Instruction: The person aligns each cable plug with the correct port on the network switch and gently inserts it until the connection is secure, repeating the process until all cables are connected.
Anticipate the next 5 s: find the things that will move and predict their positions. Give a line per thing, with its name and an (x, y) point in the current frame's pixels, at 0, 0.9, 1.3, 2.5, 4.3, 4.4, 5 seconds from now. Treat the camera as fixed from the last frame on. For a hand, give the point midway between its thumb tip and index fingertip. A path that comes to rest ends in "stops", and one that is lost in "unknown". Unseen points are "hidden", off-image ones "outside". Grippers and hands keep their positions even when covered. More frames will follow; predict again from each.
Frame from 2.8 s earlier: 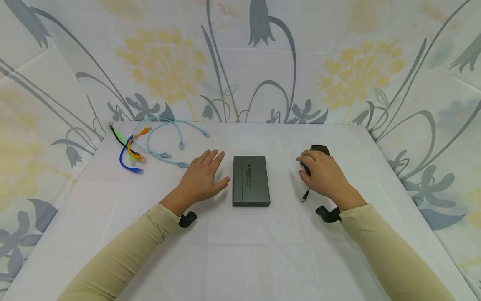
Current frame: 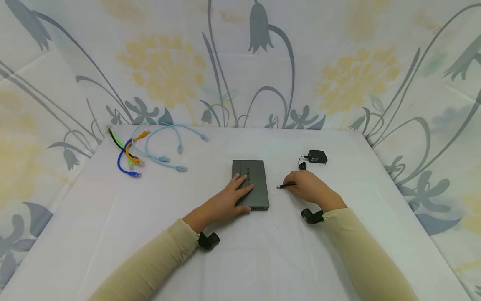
right hand: (288, 186) (276, 173) (275, 170) stops

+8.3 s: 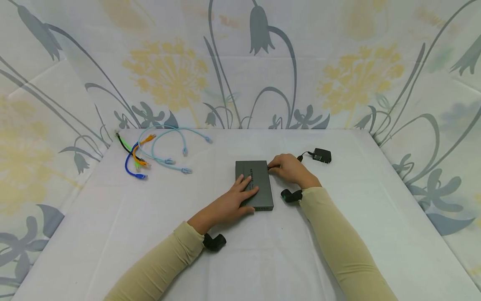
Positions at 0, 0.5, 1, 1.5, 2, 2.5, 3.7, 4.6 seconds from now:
dark gray network switch: hidden hidden (254, 185) (254, 185) (261, 180) (273, 173) hidden (289, 166)
black power adapter with cord: (317, 156) (317, 155) (317, 155) (317, 155) (319, 155) (322, 153) (336, 151) (331, 153)

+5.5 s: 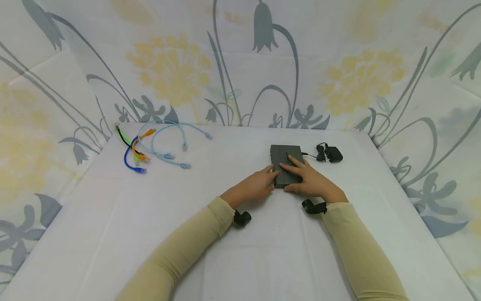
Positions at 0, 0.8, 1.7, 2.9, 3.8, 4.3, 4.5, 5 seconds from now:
left hand: (279, 179) (242, 168) (206, 154) (177, 150) (172, 155) (173, 155) (175, 154) (182, 156)

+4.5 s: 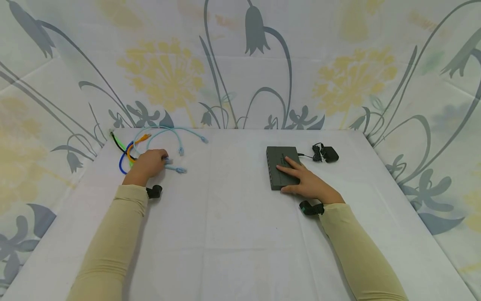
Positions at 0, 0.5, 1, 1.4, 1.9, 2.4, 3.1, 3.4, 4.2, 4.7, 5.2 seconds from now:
light blue ethernet cable: (143, 129) (146, 132) (153, 136) (153, 138) (155, 139) (161, 145) (166, 151) (168, 154) (170, 160) (184, 157) (189, 157)
left hand: (170, 158) (178, 160) (186, 160) (194, 161) (202, 161) (211, 162) (222, 163) (227, 163) (237, 165) (245, 164) (250, 161)

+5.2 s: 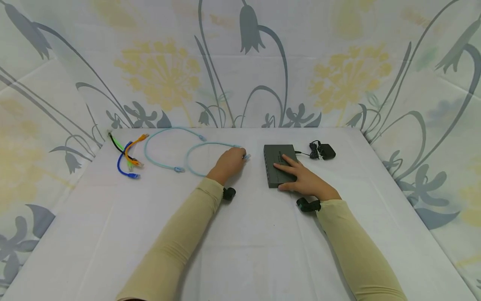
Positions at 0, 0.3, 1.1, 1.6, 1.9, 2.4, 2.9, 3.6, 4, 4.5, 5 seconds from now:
light blue ethernet cable: (186, 156) (191, 154) (200, 148) (205, 141) (206, 139) (208, 136) (209, 135) stops
left hand: (248, 159) (251, 158) (256, 155) (258, 154) (258, 153) (260, 152) stops

